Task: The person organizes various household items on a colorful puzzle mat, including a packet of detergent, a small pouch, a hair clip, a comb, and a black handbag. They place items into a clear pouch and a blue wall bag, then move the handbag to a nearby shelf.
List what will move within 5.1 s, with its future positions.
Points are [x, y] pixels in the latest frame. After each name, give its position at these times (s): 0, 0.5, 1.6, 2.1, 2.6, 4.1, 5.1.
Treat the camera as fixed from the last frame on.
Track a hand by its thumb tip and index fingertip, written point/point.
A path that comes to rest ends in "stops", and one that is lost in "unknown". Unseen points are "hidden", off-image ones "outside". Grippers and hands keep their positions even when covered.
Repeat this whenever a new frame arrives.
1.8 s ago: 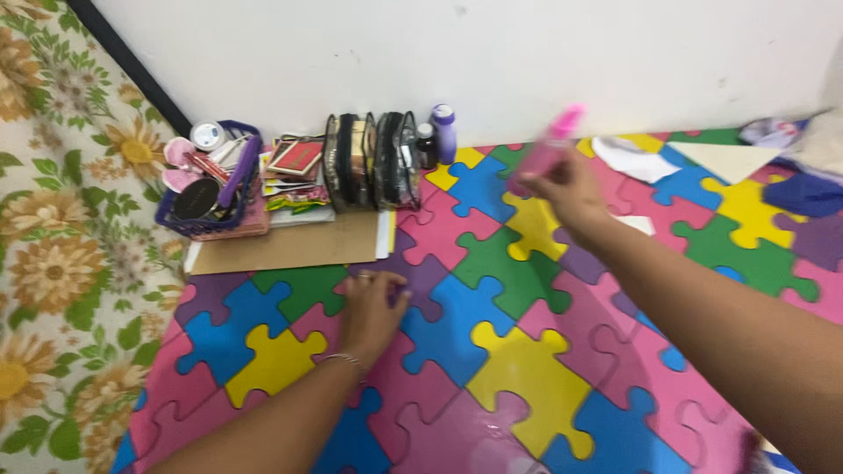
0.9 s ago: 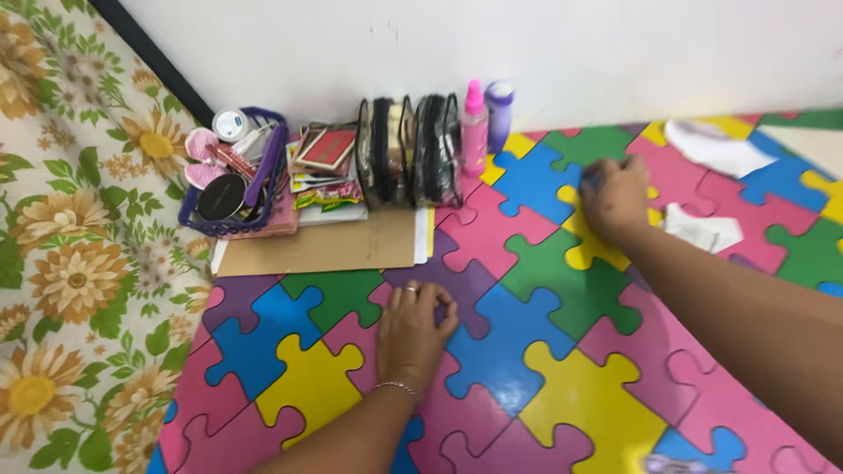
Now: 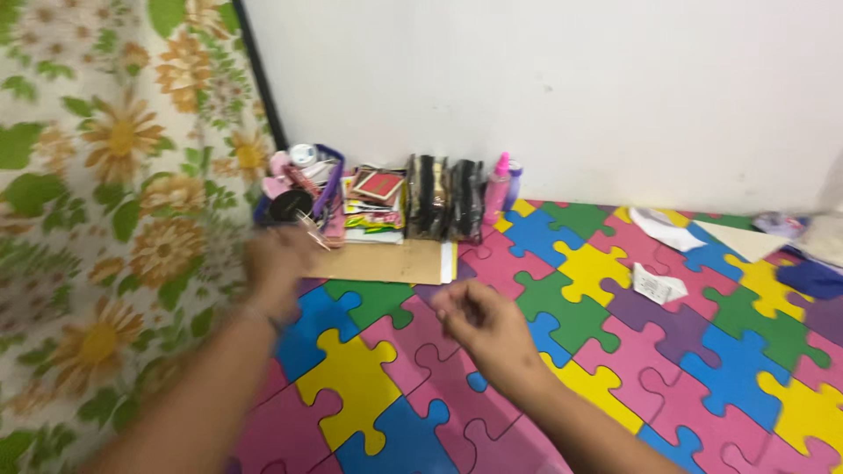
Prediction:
small printed paper receipt: [657, 286] [657, 286] [633, 282] [661, 297] [705, 320] [697, 368] hidden
larger white paper scrap: [666, 230] [666, 230] [666, 230] [650, 237] [715, 290] [761, 405] hidden
left hand: [307, 238]/[304, 242] [270, 180]/[274, 176] [488, 342]/[473, 314] [552, 340]/[539, 316] [722, 270]/[714, 297] [772, 402]/[749, 359] outside
right hand: [440, 315]/[438, 313] [472, 400]/[467, 389] [650, 296]/[656, 281] [658, 260]/[665, 262] [761, 304]/[725, 294] [768, 457]/[751, 388] outside

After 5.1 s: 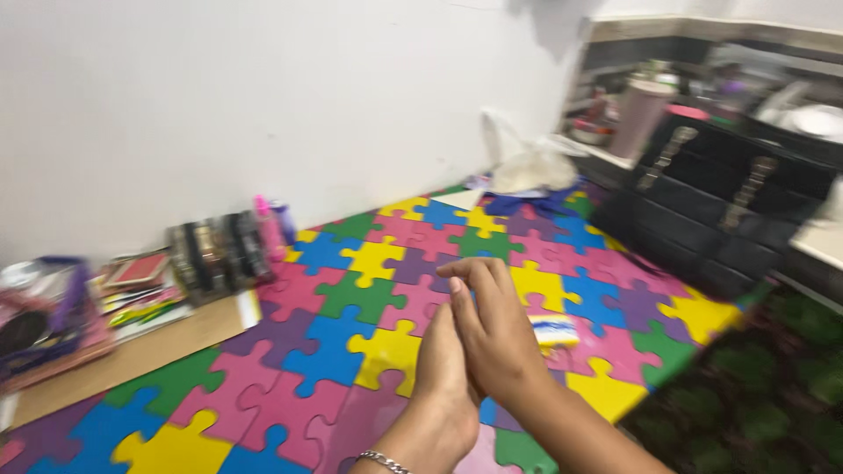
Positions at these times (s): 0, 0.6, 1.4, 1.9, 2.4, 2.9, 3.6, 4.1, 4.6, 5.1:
small printed paper receipt: hidden hidden [723, 211] [654, 111] outside outside outside hidden hidden hidden
larger white paper scrap: hidden hidden [777, 196] [686, 98] outside outside outside hidden hidden hidden
left hand: [452, 299]/[486, 306] [545, 304]/[600, 326] [687, 187]/[722, 184] [594, 105]/[612, 105] outside outside outside outside outside [504, 184]/[491, 179]
right hand: [461, 285]/[450, 278] [610, 343]/[595, 325] [741, 223]/[737, 198] [665, 112]/[662, 103] outside outside outside outside outside [621, 110]/[615, 115]

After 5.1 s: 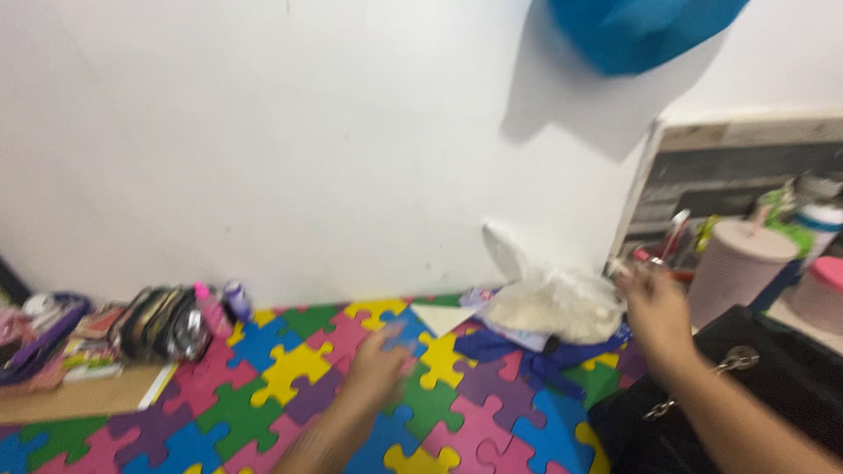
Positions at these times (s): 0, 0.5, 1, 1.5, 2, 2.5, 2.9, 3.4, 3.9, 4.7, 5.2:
clear plastic bag of rice: [553, 305] [553, 305] [557, 283] [529, 382] outside outside outside outside outside stops
left hand: [403, 352]/[403, 333] outside outside outside outside outside outside outside outside stops
right hand: [624, 278]/[624, 279] [543, 291]/[569, 250] [582, 245]/[593, 252] [566, 268]/[550, 248] outside outside outside outside outside outside outside

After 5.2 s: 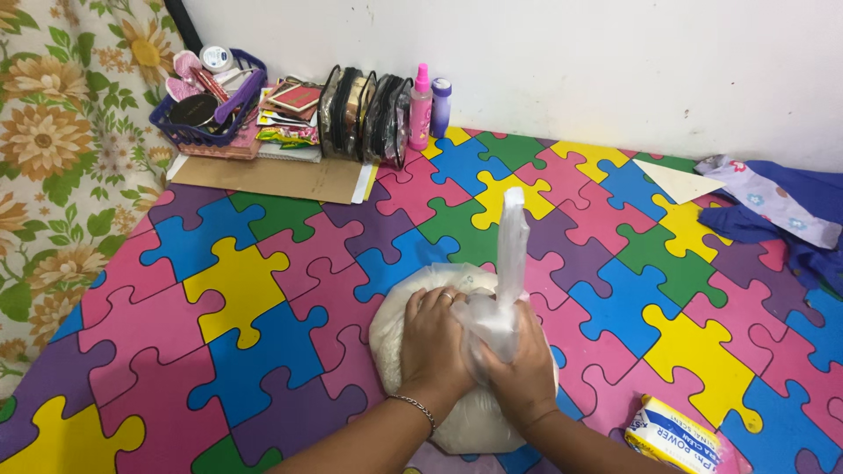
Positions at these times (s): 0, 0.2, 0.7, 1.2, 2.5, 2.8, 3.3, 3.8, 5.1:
clear plastic bag of rice: [458, 358] [458, 359] [464, 368] [457, 362] [475, 375] [475, 370] [471, 356] [472, 344] [458, 432]
left hand: [480, 334]/[466, 298] [475, 329]/[468, 293] [484, 324]/[469, 283] [453, 298]/[446, 279] [519, 334]/[488, 266] [480, 322]/[435, 247] [450, 444]/[402, 329] [439, 389]/[402, 289] [490, 369]/[463, 296]
right hand: [480, 340]/[504, 299] [502, 319]/[501, 289] [445, 262]/[440, 273] [414, 305]/[429, 232] [445, 336]/[448, 295] [483, 285]/[473, 265] [484, 262]/[450, 272] [486, 203]/[442, 228] [449, 357]/[456, 320]

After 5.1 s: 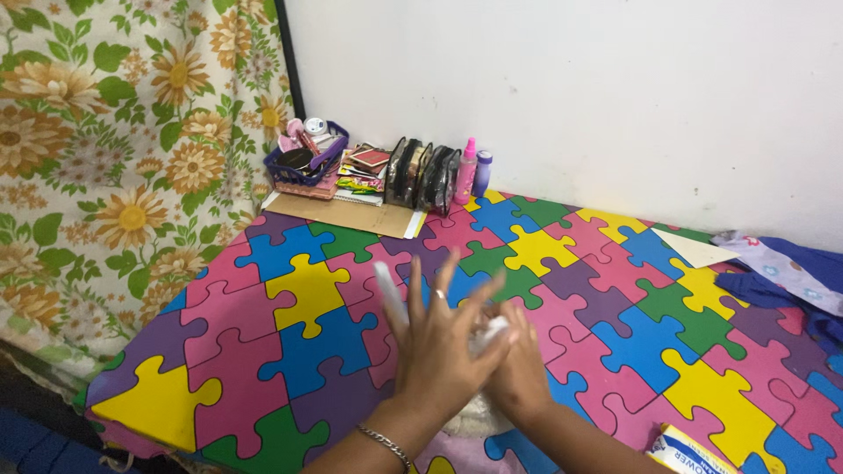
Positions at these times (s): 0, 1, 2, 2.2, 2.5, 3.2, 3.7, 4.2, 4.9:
clear plastic bag of rice: [472, 402] [486, 372] outside outside outside outside outside outside outside
lavender floral pouch: [782, 271] [782, 271] [782, 271] [782, 271] [791, 265] [788, 264] [774, 235] outside outside
left hand: [500, 340]/[483, 277] [510, 341]/[447, 314] outside outside [825, 245]/[770, 213] [809, 255]/[783, 226] [781, 215]/[769, 214] outside [826, 238]/[808, 241]
right hand: [468, 353]/[477, 321] [494, 367]/[504, 334] outside outside outside outside outside outside outside

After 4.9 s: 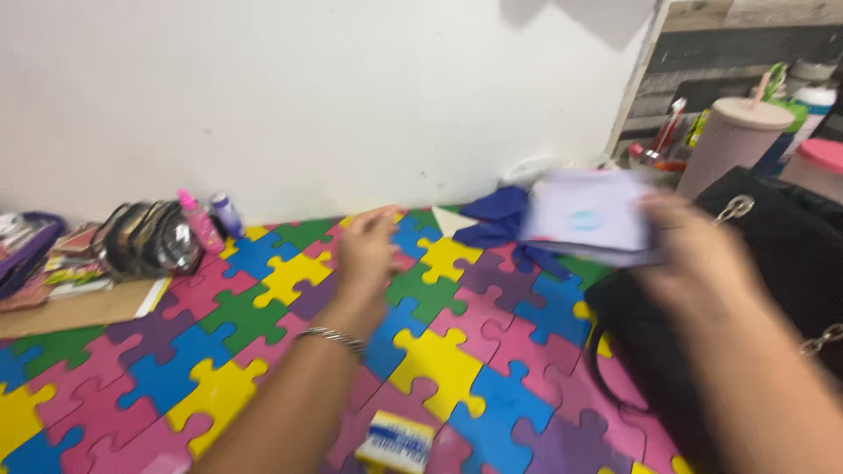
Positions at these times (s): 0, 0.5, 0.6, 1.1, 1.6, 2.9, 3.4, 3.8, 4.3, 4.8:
lavender floral pouch: [590, 217] [643, 232] [660, 227] hidden hidden hidden hidden hidden hidden hidden
cream triangular tile piece: [452, 220] [452, 220] [452, 220] [452, 220] [452, 220] [452, 220] [452, 220] [452, 220] [439, 226] [439, 207]
yellow and white detergent packet: [396, 442] [396, 442] [396, 442] [396, 442] [396, 442] [396, 442] [396, 442] [396, 442] [401, 450] [422, 468]
left hand: [393, 215]/[398, 217] [321, 292]/[334, 281] [317, 266]/[330, 254] [322, 136]/[336, 127] [230, 90]/[245, 87] outside [437, 90]/[440, 105] [338, 378]/[344, 369] outside/[356, 405] outside/[401, 431]
right hand: [640, 205]/[631, 184] [682, 230]/[671, 212] [690, 206]/[688, 187] outside outside outside outside [500, 218]/[500, 217] [440, 244]/[449, 231] [449, 189]/[442, 187]

